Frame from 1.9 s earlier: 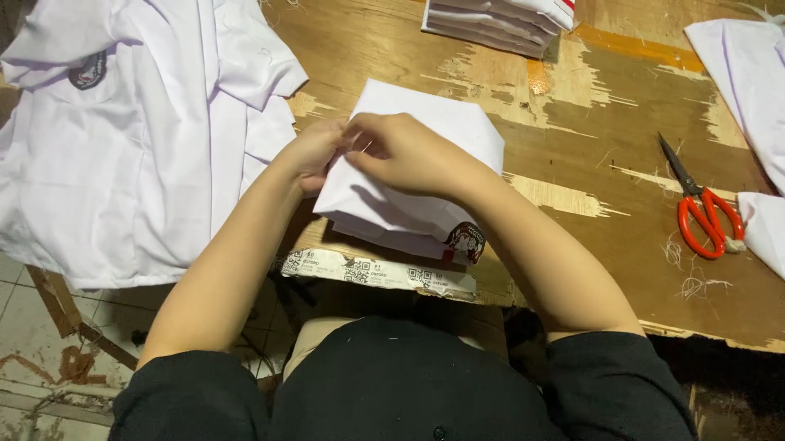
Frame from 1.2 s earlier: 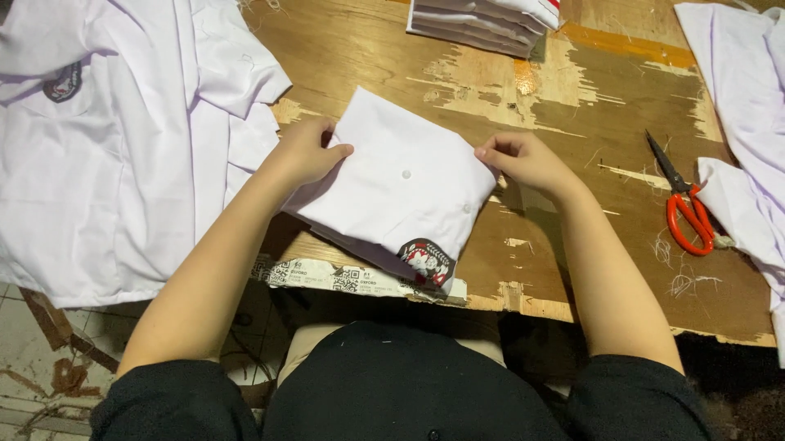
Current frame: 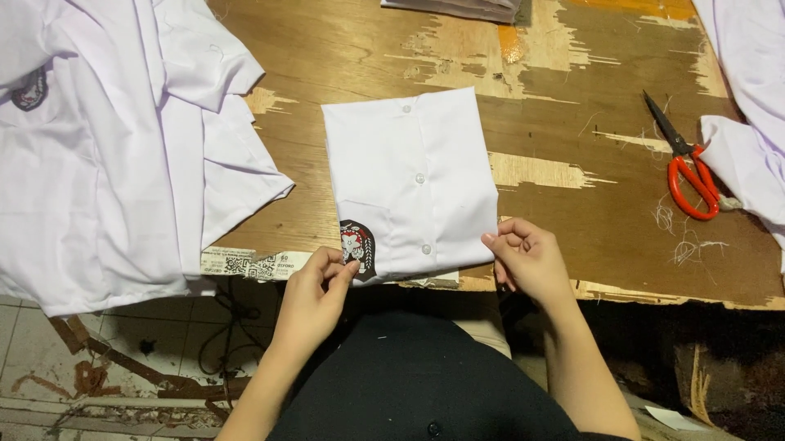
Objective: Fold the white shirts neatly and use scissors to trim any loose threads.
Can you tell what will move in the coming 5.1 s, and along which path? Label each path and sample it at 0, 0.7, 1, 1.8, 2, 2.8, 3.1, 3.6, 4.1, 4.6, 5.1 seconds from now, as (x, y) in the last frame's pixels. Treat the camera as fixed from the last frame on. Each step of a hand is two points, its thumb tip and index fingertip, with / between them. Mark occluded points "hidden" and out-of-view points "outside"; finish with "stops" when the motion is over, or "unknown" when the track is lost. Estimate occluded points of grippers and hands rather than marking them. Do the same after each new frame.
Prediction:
folded white shirt: (411, 186) (401, 185) (399, 184) (396, 180) (392, 180) (400, 188) (395, 182) (404, 188) (408, 187) (416, 182) (417, 182)
left hand: (354, 267)/(349, 269) (344, 200)/(335, 203) (343, 193)/(324, 194) (321, 135)/(294, 112) (386, 139)/(369, 97) (393, 131)/(388, 103) (395, 132)/(388, 104) (445, 122)/(448, 86) (440, 129)/(433, 104) (454, 238)/(437, 186) (410, 235)/(383, 183)
right hand: (487, 238)/(488, 238) (463, 169)/(465, 185) (454, 166)/(466, 176) (443, 91)/(454, 90) (396, 115)/(392, 88) (427, 111)/(430, 84) (420, 207)/(416, 159) (428, 259)/(431, 204) (474, 236)/(499, 191) (460, 268)/(474, 214) (407, 220)/(409, 163)

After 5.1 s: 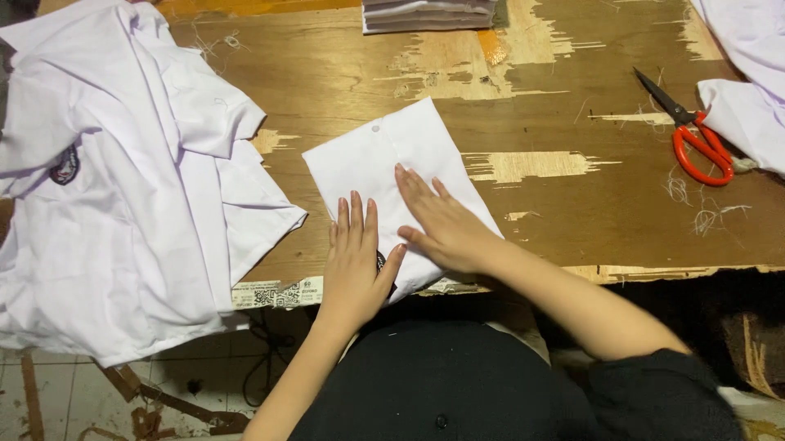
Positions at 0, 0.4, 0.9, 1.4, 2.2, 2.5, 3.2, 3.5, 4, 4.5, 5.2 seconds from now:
folded white shirt: (402, 196) (396, 195) (396, 197) (403, 203) (410, 203) (424, 214) (437, 188) (435, 195) (435, 191) (436, 198) (439, 196)
left hand: (403, 248)/(371, 202) (402, 248)/(369, 202) (403, 246)/(372, 201) (332, 207)/(342, 213) (484, 163)/(468, 180) (375, 224)/(355, 205) (377, 241)/(370, 220) (374, 262)/(366, 264) (363, 180)/(349, 161) (364, 153)/(364, 153) (366, 150)/(369, 142)
right hand: (397, 234)/(393, 179) (392, 191)/(389, 148) (414, 193)/(429, 153) (398, 310)/(365, 256) (466, 203)/(445, 189) (495, 245)/(496, 202) (489, 231)/(512, 190) (508, 243)/(512, 238) (512, 186)/(514, 168) (482, 143)/(481, 133) (475, 131)/(478, 122)

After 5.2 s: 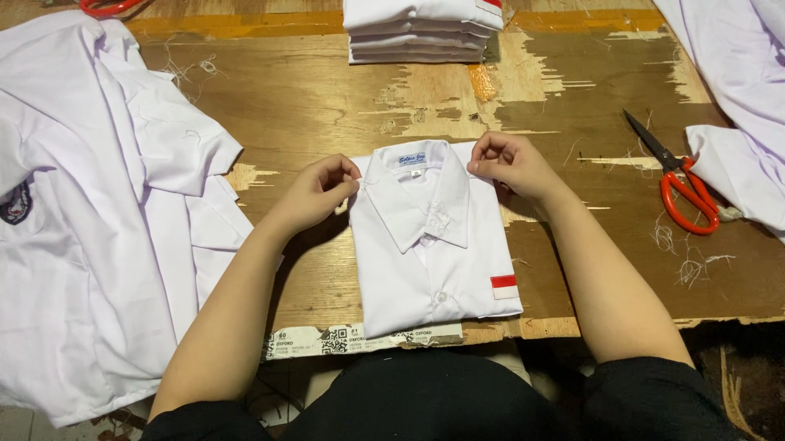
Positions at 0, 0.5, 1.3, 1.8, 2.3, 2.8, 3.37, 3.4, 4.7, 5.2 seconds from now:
folded white shirt: (432, 238) (429, 235) (426, 226) (421, 218) (422, 218) (422, 220) stops
clump of loose white thread: (438, 218) (438, 218) (438, 218) (438, 218) (438, 218) (438, 218) (484, 181) (497, 162) (624, 172) (624, 172)
left hand: (356, 189)/(360, 181) (357, 186)/(357, 184) (350, 194)/(338, 170) (346, 187)/(334, 161) (350, 220)/(334, 165) (366, 197)/(323, 136) (417, 249)/(395, 184) (413, 242)/(389, 178) (360, 167)/(361, 168) (360, 178)/(362, 166)
right hand: (470, 172)/(472, 163) (475, 171)/(471, 166) (485, 168)/(485, 181) (487, 174)/(486, 172) (496, 209)/(493, 210) (465, 189)/(474, 157) (486, 190)/(483, 184) (505, 177)/(501, 171) (365, 178)/(367, 173) (654, 128)/(641, 125)

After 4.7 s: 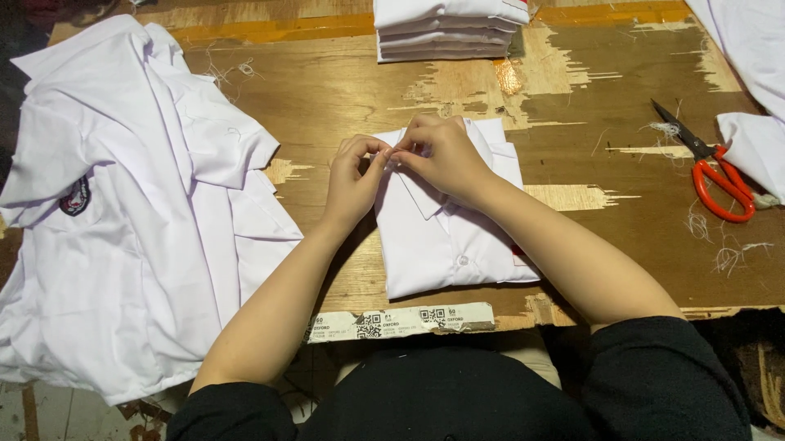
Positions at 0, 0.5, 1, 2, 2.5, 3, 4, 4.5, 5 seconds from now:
folded white shirt: (449, 208) (452, 208) (447, 213) (428, 189) (433, 194) stops
left hand: (390, 150)/(391, 151) (390, 161)/(392, 150) (392, 250)/(375, 239) (371, 250)/(359, 222) (363, 269)/(349, 226) (369, 275)/(351, 224) (368, 256)/(349, 215) (363, 224)/(348, 192) (376, 154)/(359, 133)
right hand: (395, 160)/(398, 155) (685, 106)/(672, 105) (557, 221)/(552, 239) (501, 240)/(505, 210) (516, 271)/(511, 247) (506, 270)/(509, 237) (516, 255)/(517, 252) (503, 205)/(503, 204) (506, 147)/(509, 139)

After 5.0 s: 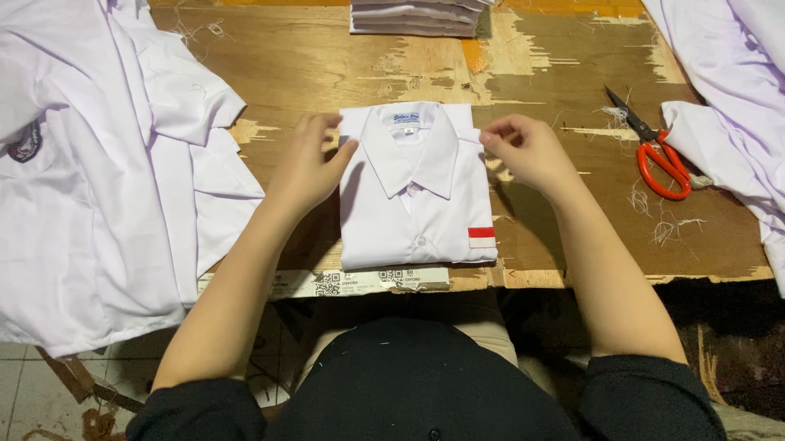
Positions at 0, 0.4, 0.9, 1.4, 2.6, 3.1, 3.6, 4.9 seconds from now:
left hand: (355, 143)/(339, 122) (395, 125)/(390, 121) (360, 149)/(345, 151) (353, 138)/(353, 131) (376, 117)/(377, 94) (416, 145)/(410, 121) (407, 108)/(407, 109) (426, 107)/(413, 105)
right hand: (482, 142)/(486, 135) (424, 121)/(426, 118) (450, 146)/(464, 145) (464, 146)/(459, 139) (462, 135)/(460, 124) (425, 127)/(413, 106) (422, 137)/(412, 105) (364, 282)/(361, 230)

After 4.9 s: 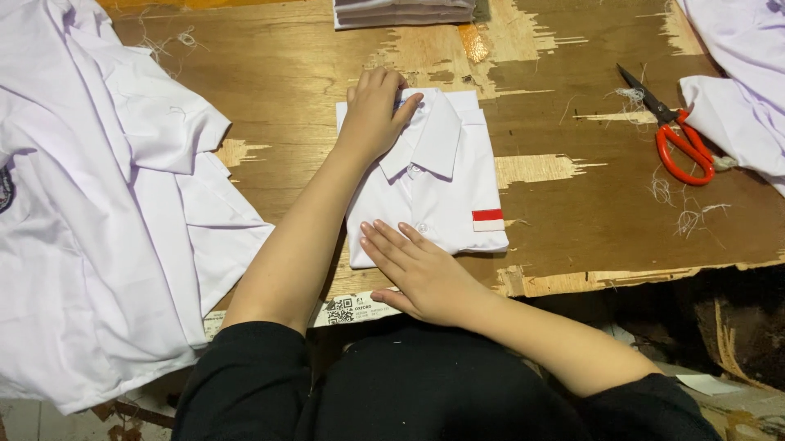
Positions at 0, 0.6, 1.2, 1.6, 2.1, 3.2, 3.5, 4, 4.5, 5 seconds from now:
folded white shirt: (422, 179) (424, 177) (415, 176) (415, 173) (419, 181) (419, 180) (418, 175) (412, 138) (405, 142) (411, 134)
left hand: (419, 96)/(404, 94) (420, 94)/(405, 94) (429, 216)/(423, 166) (415, 191)/(407, 143) (408, 140)/(386, 106) (337, 115)/(313, 130) (354, 136)/(336, 148) (373, 119)/(358, 82) (382, 200)/(355, 156) (413, 196)/(394, 146)
right hand: (370, 296)/(361, 240) (457, 237)/(469, 178) (428, 215)/(439, 166) (425, 206)/(438, 162) (410, 132)/(423, 104) (479, 108)/(498, 105) (477, 146)/(487, 147) (463, 88)/(464, 64) (418, 133)/(433, 94) (423, 186)/(430, 144)

